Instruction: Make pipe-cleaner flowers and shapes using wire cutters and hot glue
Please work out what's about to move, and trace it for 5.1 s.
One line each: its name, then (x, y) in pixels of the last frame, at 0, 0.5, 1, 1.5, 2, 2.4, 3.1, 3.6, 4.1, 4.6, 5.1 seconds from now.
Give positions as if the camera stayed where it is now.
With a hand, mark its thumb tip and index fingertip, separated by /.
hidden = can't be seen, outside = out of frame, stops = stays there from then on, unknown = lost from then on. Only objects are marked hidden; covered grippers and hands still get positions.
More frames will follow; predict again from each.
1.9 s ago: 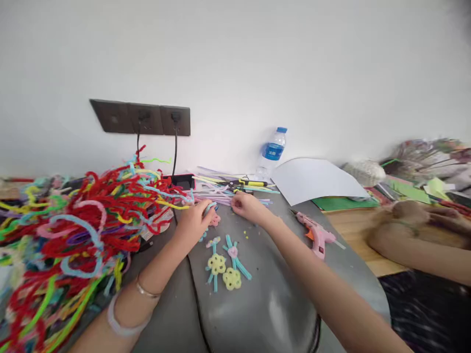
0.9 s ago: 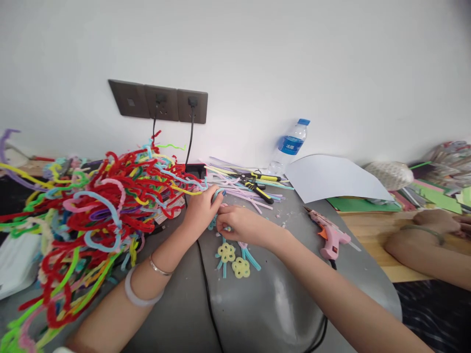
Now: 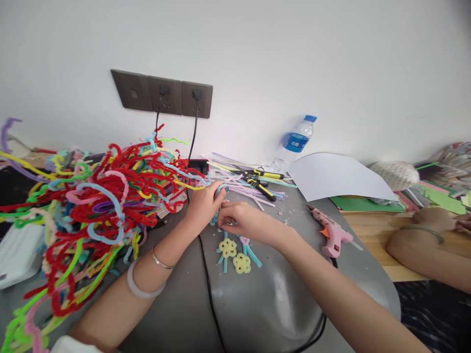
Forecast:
left hand: (223, 189)/(223, 195) (224, 190)/(223, 194) (223, 191)/(223, 197) (223, 191)/(223, 196) (223, 191)/(224, 196) (223, 191)/(223, 196) (229, 194)/(230, 193) (245, 200)/(250, 195) (213, 233)/(215, 236) (214, 240)/(217, 241) (224, 249)/(227, 250)
right hand: (226, 226)/(222, 231) (217, 231)/(215, 237) (226, 224)/(223, 230) (224, 227)/(222, 233) (226, 222)/(224, 227) (226, 225)/(223, 228) (254, 224)/(257, 231) (272, 253)/(271, 254) (274, 234)/(273, 236) (275, 239)/(272, 241) (326, 243)/(334, 259)

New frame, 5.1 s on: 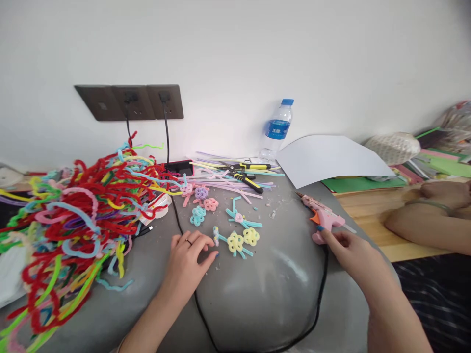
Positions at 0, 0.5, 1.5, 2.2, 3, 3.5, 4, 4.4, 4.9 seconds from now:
pink hot glue gun: (325, 217) (331, 215) (264, 256) (256, 254) (266, 251) (259, 252) (323, 235) (356, 234) (341, 233)
left hand: (209, 249)/(212, 250) (210, 240)/(216, 245) (209, 241)/(208, 245) (209, 240)/(208, 245) (208, 239)/(208, 245) (187, 237)/(191, 237) (189, 235)/(194, 236) (190, 237)/(193, 240) (194, 233)/(198, 237)
right hand: (315, 230)/(326, 246) (326, 231)/(326, 241) (262, 267)/(257, 287) (250, 268)/(264, 311) (261, 264)/(251, 275) (255, 264)/(250, 278) (329, 243)/(295, 244) (359, 225)/(340, 237) (333, 241)/(325, 256)

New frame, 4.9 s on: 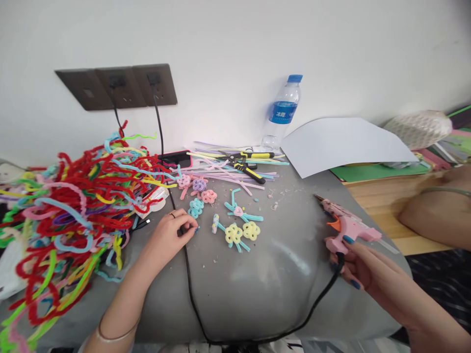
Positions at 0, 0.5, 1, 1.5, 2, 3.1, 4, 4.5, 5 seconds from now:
pink hot glue gun: (348, 226) (345, 221) (346, 222) (346, 222) (347, 222) (335, 211) stops
left hand: (191, 226)/(195, 230) (193, 226)/(196, 231) (205, 227)/(208, 234) (209, 226)/(210, 233) (205, 226)/(207, 234) (204, 256)/(204, 264) stops
right hand: (339, 234)/(328, 249) (337, 234)/(335, 253) (337, 234)/(333, 251) (337, 233)/(336, 252) (337, 233)/(336, 252) (321, 225)/(331, 247) (257, 233)/(254, 238) (251, 230)/(247, 232) (243, 219)/(239, 221)

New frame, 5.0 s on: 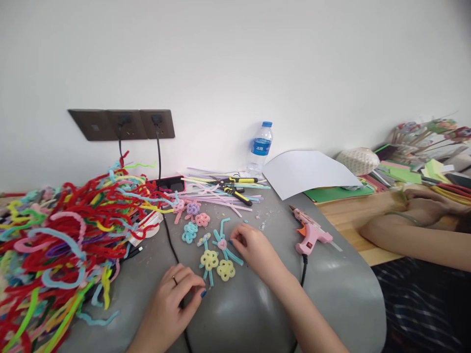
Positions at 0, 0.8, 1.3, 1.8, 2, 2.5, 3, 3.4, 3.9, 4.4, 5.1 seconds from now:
pink hot glue gun: (311, 230) (311, 230) (311, 230) (311, 230) (313, 230) (328, 225) (294, 240) (283, 253) (274, 255) (277, 254) (279, 253)
left hand: (198, 283)/(202, 291) (224, 296)/(237, 295) (222, 296)/(235, 295) (221, 296)/(234, 295) (223, 297)/(236, 296) (223, 296)/(236, 296) (221, 297)/(237, 292) (223, 296)/(237, 292) (222, 296)/(236, 286) stops
right hand: (237, 241)/(233, 244) (329, 176)/(336, 175) (262, 227)/(254, 228) (317, 240)/(319, 252) (304, 239)/(319, 264) (325, 239)/(324, 250) (299, 254)/(285, 266) (282, 268)/(279, 283) (275, 273)/(287, 292) (277, 271)/(270, 281) (277, 270)/(280, 286)

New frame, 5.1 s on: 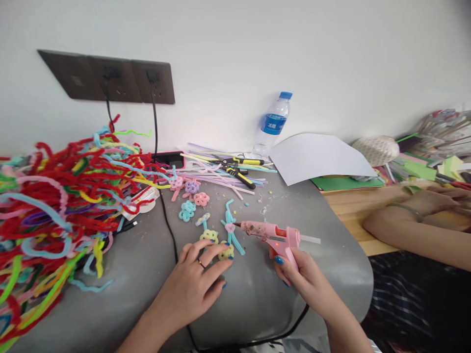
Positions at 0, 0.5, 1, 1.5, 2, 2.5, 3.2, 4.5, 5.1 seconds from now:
right hand: (276, 254)/(275, 268) (275, 255)/(281, 272) (279, 255)/(279, 270) (280, 259)/(285, 276) (279, 259)/(291, 280) (279, 261)/(288, 278) (275, 264)/(287, 282) (270, 261)/(263, 260) (268, 255)/(273, 270)

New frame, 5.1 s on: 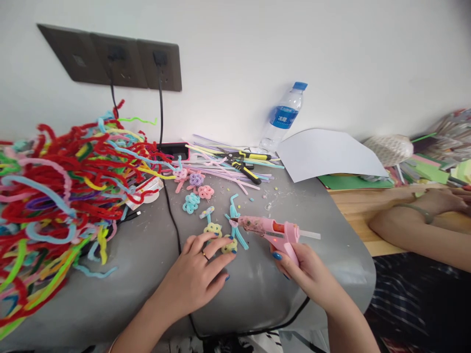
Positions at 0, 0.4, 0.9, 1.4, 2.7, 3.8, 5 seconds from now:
pink hot glue gun: (277, 233) (276, 234) (279, 236) (304, 233) (322, 205) (316, 204) (316, 204)
right hand: (273, 250)/(276, 265) (272, 251)/(274, 261) (276, 254)/(274, 261) (292, 253)/(288, 266) (313, 203)/(318, 225) (245, 204)/(242, 207) (239, 212)/(237, 218)

